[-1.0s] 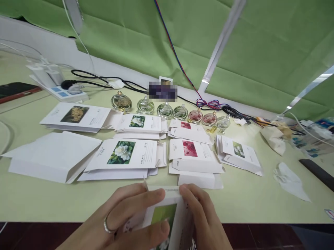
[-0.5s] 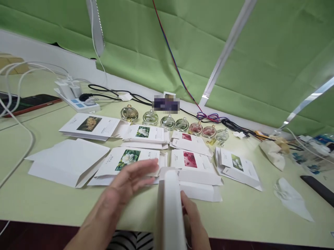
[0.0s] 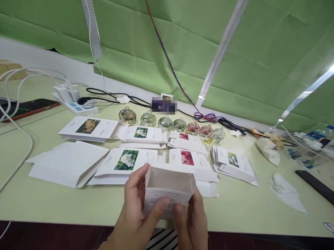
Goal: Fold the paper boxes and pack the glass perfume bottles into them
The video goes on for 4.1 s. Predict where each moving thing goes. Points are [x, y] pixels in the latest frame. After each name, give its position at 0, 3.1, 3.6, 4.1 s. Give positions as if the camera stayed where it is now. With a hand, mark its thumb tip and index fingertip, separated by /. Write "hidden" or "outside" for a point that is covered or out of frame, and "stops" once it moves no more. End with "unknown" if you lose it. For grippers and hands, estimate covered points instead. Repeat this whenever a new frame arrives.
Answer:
printed paper perfume box: [168, 194] [260, 190] stops
plain white cardboard insert: [69, 162] [165, 218] [156, 228] [157, 230]
right hand: [177, 206]/[186, 180] [172, 249]/[187, 197] outside/[178, 199] outside/[191, 201]

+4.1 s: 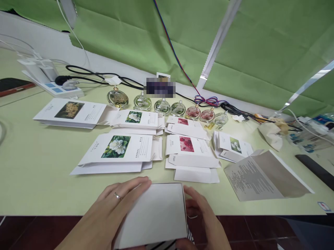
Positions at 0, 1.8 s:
left hand: [138, 233]/[147, 184] [127, 240]/[147, 233]
right hand: [178, 235]/[189, 188] [178, 238]/[173, 190]

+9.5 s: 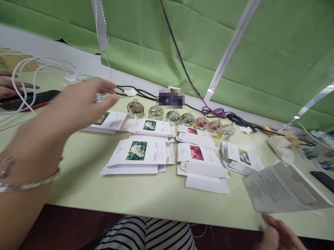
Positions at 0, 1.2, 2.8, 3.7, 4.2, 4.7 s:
round glass perfume bottle with yellow flower label: [135, 109] [145, 95] [177, 196] [185, 199] stops
small gold sprayer collar: hidden hidden [156, 129] [174, 163] [188, 189] [188, 190]
left hand: [124, 94]/[119, 94] [140, 102]/[135, 94] [157, 141]/[157, 139] unknown
right hand: [268, 223]/[278, 217] [253, 225]/[264, 216] [175, 203]/[180, 189] [177, 205]/[181, 189] [178, 202]/[182, 189] [179, 203]/[182, 190]

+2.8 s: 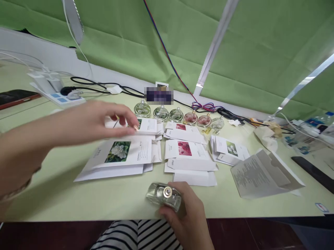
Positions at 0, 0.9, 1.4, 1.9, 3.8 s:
round glass perfume bottle with yellow flower label: [163, 197] [171, 199] [171, 200] [172, 200] [160, 195]
small gold sprayer collar: [136, 128] [156, 164] [170, 190] [171, 190] [165, 192]

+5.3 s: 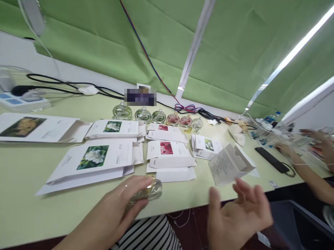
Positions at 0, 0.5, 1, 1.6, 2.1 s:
printed paper perfume box: [231, 165] [228, 162] [191, 202] [176, 197] [174, 195]
round glass perfume bottle with yellow flower label: [146, 191] [144, 188] [158, 185] [167, 190] hidden
gold bottle cap: [151, 183] [149, 179] [151, 140] [177, 185] hidden
left hand: [143, 199]/[151, 179] [142, 193]/[141, 163] [152, 182]/[152, 140] [165, 184]/[173, 180] unknown
right hand: [204, 184]/[237, 177] [221, 168]/[246, 168] [171, 220]/[178, 178] [160, 214]/[164, 178] [162, 216]/[163, 177]

